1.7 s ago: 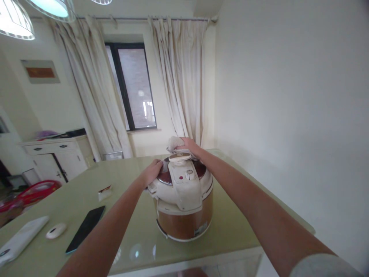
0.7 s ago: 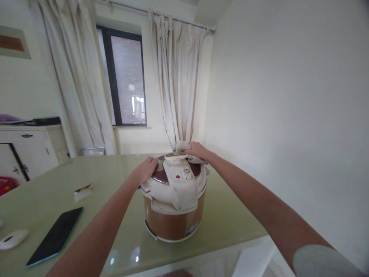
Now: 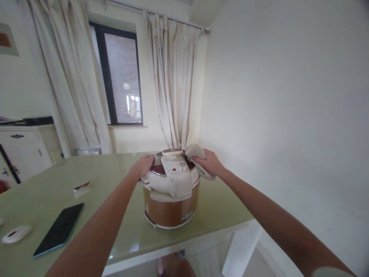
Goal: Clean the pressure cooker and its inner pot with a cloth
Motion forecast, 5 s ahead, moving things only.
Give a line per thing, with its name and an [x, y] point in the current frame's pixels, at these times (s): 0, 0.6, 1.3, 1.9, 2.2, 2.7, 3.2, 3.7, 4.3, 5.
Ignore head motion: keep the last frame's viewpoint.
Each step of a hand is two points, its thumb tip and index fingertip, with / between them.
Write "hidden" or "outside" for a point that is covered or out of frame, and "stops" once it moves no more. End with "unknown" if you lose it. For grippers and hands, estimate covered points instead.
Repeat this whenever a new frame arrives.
beige patterned cloth: [197, 156] [167, 186] [149, 174] [148, 161] [152, 153] [153, 178] [156, 176] [150, 156] [151, 165] [161, 192]
left hand: [152, 161]/[154, 163] [150, 154]/[152, 164] [139, 144]/[143, 145] [160, 152]/[156, 153] [157, 148]/[153, 148] [156, 169]/[146, 171] [164, 177]/[152, 167] [159, 149]/[153, 151] [160, 162]/[150, 163] [164, 195]/[158, 186]
right hand: [191, 158]/[194, 156] [167, 207]/[167, 177] [137, 170]/[134, 158] [164, 148]/[163, 152] [163, 150]/[164, 152] [164, 148]/[167, 153] [164, 148]/[168, 154] [164, 148]/[168, 154] [162, 148]/[166, 153] [163, 152]/[164, 153]

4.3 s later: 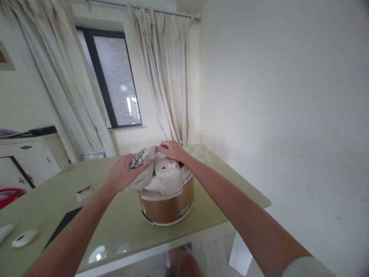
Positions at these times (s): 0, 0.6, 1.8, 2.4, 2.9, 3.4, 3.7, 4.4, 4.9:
beige patterned cloth: [142, 165] [151, 192] [134, 206] [186, 219] [204, 182] [196, 190] [176, 163] [174, 202] [157, 172]
left hand: [150, 161]/[141, 163] [153, 194]/[147, 186] [134, 191]/[136, 191] [181, 223]/[187, 202] [191, 190]/[195, 177] [162, 173]/[166, 160] [161, 173]/[166, 162] [162, 173]/[167, 161] [148, 174]/[151, 164]
right hand: [152, 147]/[159, 152] [152, 151]/[155, 152] [161, 145]/[157, 148] [212, 180]/[205, 173] [201, 189]/[213, 172] [195, 195]/[193, 188] [181, 160]/[182, 152] [172, 211]/[176, 197] [157, 180]/[156, 165]

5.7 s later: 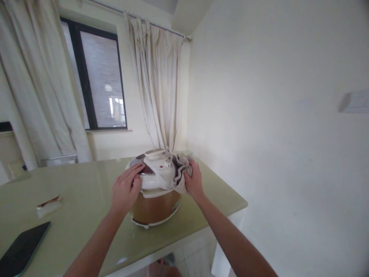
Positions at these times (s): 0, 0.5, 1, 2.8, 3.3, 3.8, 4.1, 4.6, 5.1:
beige patterned cloth: [181, 169] [184, 171] [167, 151] [184, 192] [184, 183] [183, 183] [163, 210] [179, 196] [182, 192]
left hand: [138, 175]/[145, 167] [133, 177]/[142, 169] [128, 176]/[139, 171] [131, 177]/[141, 169] [131, 176]/[141, 169] [132, 176]/[142, 168] [132, 176]/[141, 168] [133, 175]/[141, 168] [123, 174]/[134, 169]
right hand: [182, 169]/[183, 161] [179, 183]/[184, 168] [164, 149]/[163, 150] [181, 179]/[177, 180] [184, 181]/[183, 173] [184, 180]/[179, 178] [151, 218]/[155, 203] [172, 200]/[174, 187] [179, 185]/[176, 183]

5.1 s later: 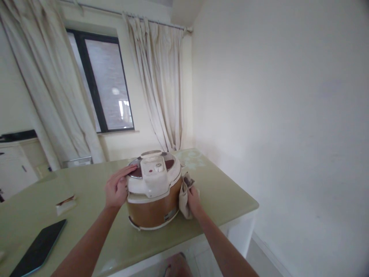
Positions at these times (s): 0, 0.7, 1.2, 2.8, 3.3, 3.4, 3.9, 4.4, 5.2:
beige patterned cloth: [186, 193] [173, 159] [183, 199] [141, 201] [107, 159] [128, 165] [135, 155] [123, 171] [136, 157]
white and copper pressure cooker: [153, 191] [147, 200] stops
right hand: [183, 186]/[181, 183] [164, 154]/[164, 154] [179, 198]/[178, 187] [139, 224]/[126, 208] [140, 145]/[140, 142] [141, 149]/[140, 151] [139, 152]/[140, 149] [140, 151]/[143, 152] [143, 151]/[144, 149]

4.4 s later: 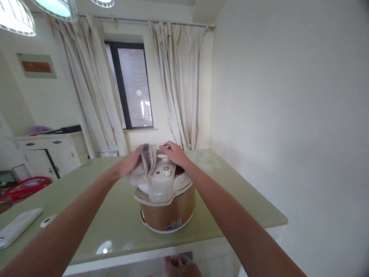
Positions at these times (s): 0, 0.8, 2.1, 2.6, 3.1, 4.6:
beige patterned cloth: [144, 164] [155, 153] [135, 163] [142, 206] hidden [119, 191]
white and copper pressure cooker: [165, 193] [165, 193] [165, 194] [169, 189] stops
left hand: [147, 146]/[150, 156] [159, 149]/[159, 150] [145, 160]/[150, 167] [156, 211]/[165, 200] unknown
right hand: [159, 147]/[162, 148] [161, 147]/[163, 145] [153, 155]/[158, 150] [156, 157]/[158, 154] [150, 155]/[162, 154] [160, 153]/[164, 151]

